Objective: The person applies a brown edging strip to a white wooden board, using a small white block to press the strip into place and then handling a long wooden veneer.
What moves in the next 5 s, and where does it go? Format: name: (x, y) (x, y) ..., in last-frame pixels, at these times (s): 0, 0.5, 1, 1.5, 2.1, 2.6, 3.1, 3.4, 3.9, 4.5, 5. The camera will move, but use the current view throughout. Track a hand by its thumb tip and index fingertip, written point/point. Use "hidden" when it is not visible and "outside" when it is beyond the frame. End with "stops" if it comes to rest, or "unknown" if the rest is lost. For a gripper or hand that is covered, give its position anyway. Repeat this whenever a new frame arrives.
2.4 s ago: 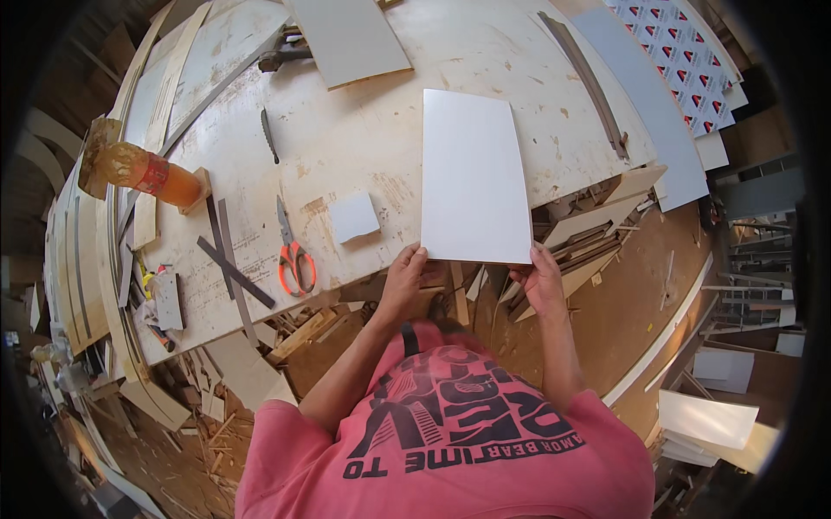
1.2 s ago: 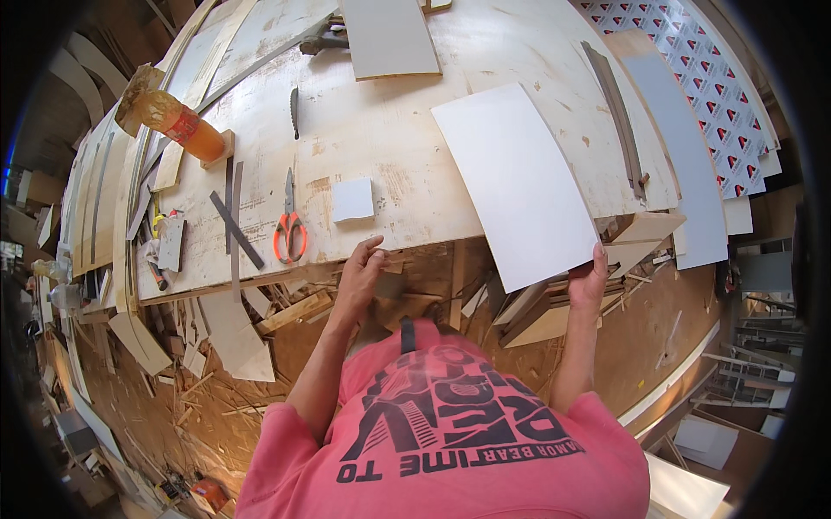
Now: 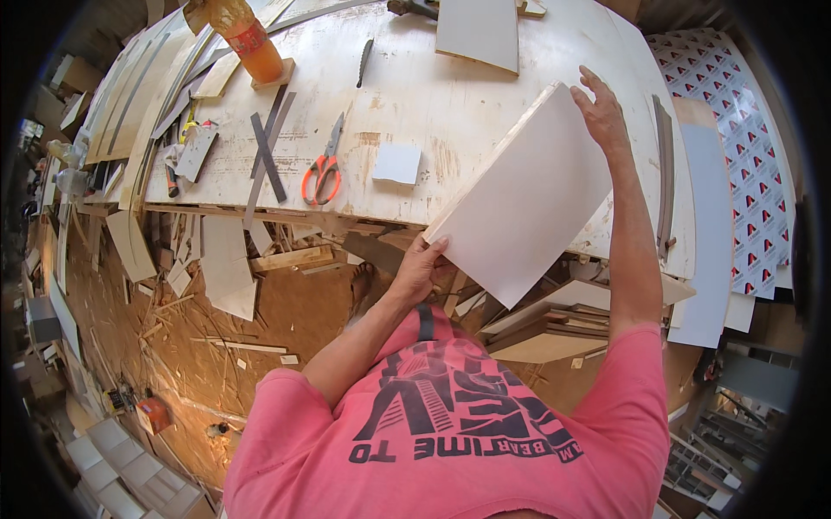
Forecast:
white laminated board: (526, 201) (505, 190) stops
dark brown edging strip: (267, 157) (267, 157) (268, 148) (274, 135) (461, 280) (466, 273) (479, 271) stops
left hand: (446, 239)/(448, 229) (451, 255)/(449, 251) (288, 188)/(279, 173) (255, 189)/(253, 166) (403, 272)/(426, 265) (427, 257)/(424, 251) (441, 252)/(439, 247) stops
right hand: (576, 86)/(580, 73) (582, 233)/(587, 221) (505, 248)/(512, 232) (445, 279)/(454, 267) (501, 287)/(496, 284) (514, 301)/(508, 295) (520, 294)/(516, 288) (528, 296)/(521, 288) (533, 292)/(526, 284) stops

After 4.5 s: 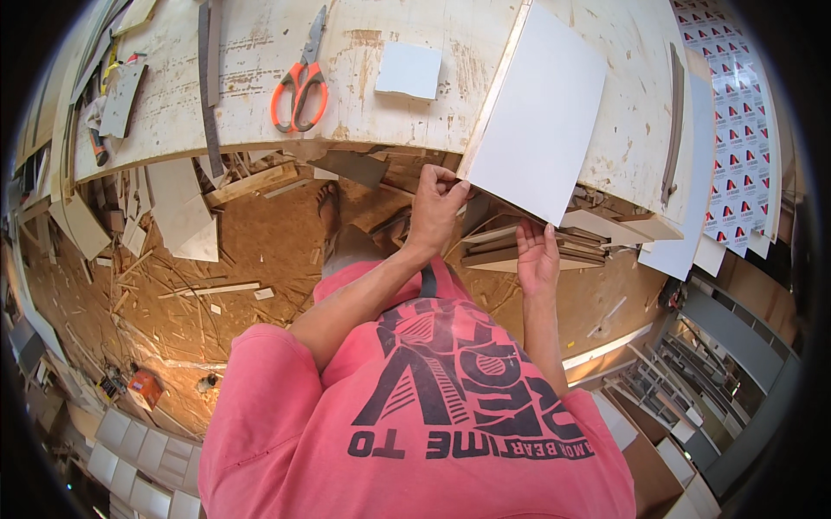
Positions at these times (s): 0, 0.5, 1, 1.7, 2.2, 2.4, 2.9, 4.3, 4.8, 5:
dark brown edging strip: (508, 204) (507, 205) (507, 205) (509, 205) (507, 202) (507, 203) (505, 205) (517, 203) stops
left hand: (466, 183)/(453, 179) (466, 184)/(453, 178) (462, 182)/(454, 176) (463, 179)/(450, 172) (457, 178)/(446, 173) (457, 178)/(446, 173) (449, 189)/(442, 173) (469, 186)/(489, 168) (492, 153)/(509, 136) (520, 148)/(535, 126)
right hand: (551, 228)/(541, 216) (551, 227)/(543, 217) (550, 226)/(544, 216) (546, 226)/(539, 218) (542, 221)/(536, 218) (542, 221)/(535, 218) (545, 223)/(539, 215) (551, 217)/(548, 209) (493, 189)/(482, 181) (489, 183)/(478, 173)

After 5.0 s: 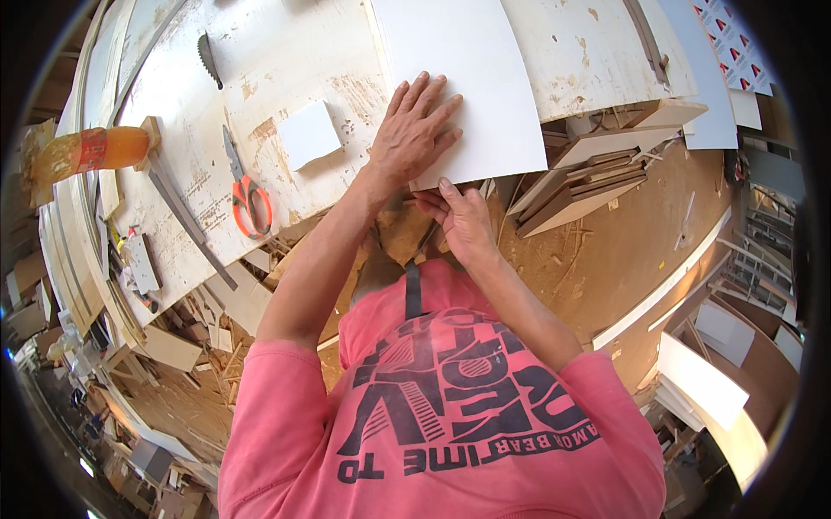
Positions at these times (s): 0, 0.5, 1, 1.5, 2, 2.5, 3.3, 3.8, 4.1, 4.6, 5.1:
small white block: (309, 135) (309, 135) (309, 135) (364, 150) (456, 181) (597, 187) (452, 231) (594, 165) (552, 184) (521, 248) (588, 42)
left hand: (458, 130)/(458, 98) (463, 137)/(466, 103) (464, 136)/(464, 102) (359, 159)/(358, 110) (471, 182)/(469, 112) (518, 97)/(526, 64) (528, 99)/(532, 67) (526, 109)/(532, 73) (531, 106)/(534, 71) (527, 98)/(530, 70) (441, 188)/(435, 172)
right hand: (446, 181)/(437, 175) (451, 183)/(447, 185) (467, 189)/(456, 182) (508, 180)/(505, 171) (462, 230)/(483, 197) (572, 187)/(577, 178) (433, 238)/(453, 216) (562, 168)/(586, 163) (515, 193)/(543, 181) (496, 253)/(517, 237) (582, 46)/(605, 45)

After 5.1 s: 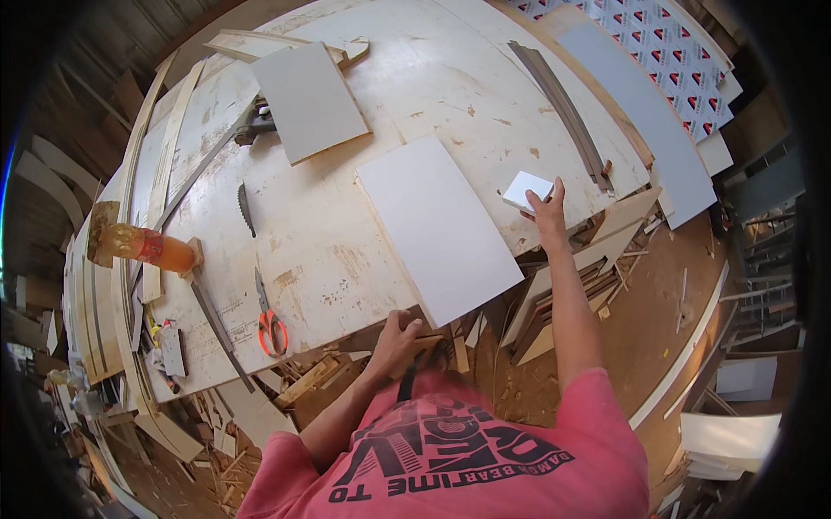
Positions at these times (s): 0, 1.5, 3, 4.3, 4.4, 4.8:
white laminated board: (439, 227) (417, 274) (374, 288) stops
dark brown edging strip: hidden (370, 304) (318, 321) stops
long brown edging strip: (218, 331) (211, 330) (203, 323) (246, 304) (242, 305) (229, 326)
short brown edging strip: hidden (223, 302) (244, 296) (246, 315) stops
left hand: (419, 330)/(416, 317) (254, 369)/(236, 359) (229, 400)/(220, 380) (258, 357)/(246, 341) (255, 360)/(243, 342) (202, 388)/(194, 376)
right hand: (528, 194)/(553, 182) (433, 316)/(436, 311) (252, 316)/(260, 295) (306, 346)/(304, 336) (298, 351)/(297, 341) (231, 363)/(233, 353)

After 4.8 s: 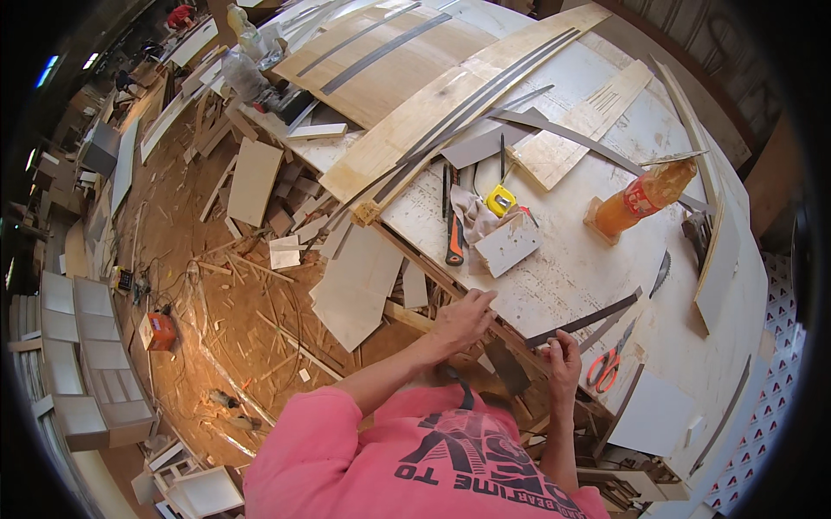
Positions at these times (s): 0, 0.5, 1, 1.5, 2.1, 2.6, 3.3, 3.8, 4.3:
long brown edging strip: (587, 320) (596, 307) stops
long narrow dark veneer strip: (356, 36) (356, 36) (356, 36) (356, 36) (356, 36) (356, 36) (357, 46) (358, 32) (364, 19)
left hand: (491, 314)/(491, 290) (341, 178)/(331, 165) (327, 101)/(320, 93) (333, 96)/(323, 91) (337, 86)/(328, 87) (325, 80)/(317, 79) (302, 83)/(296, 85) (299, 33)/(298, 30) (309, 34)/(317, 30)
right hand: (555, 343)/(556, 333) (532, 273)/(535, 262) (547, 286)/(554, 277) (548, 291)/(557, 283) (550, 292)/(560, 285) (552, 297)/(563, 287) (553, 296)/(564, 287) (552, 294)/(564, 285) (545, 286)/(557, 279)

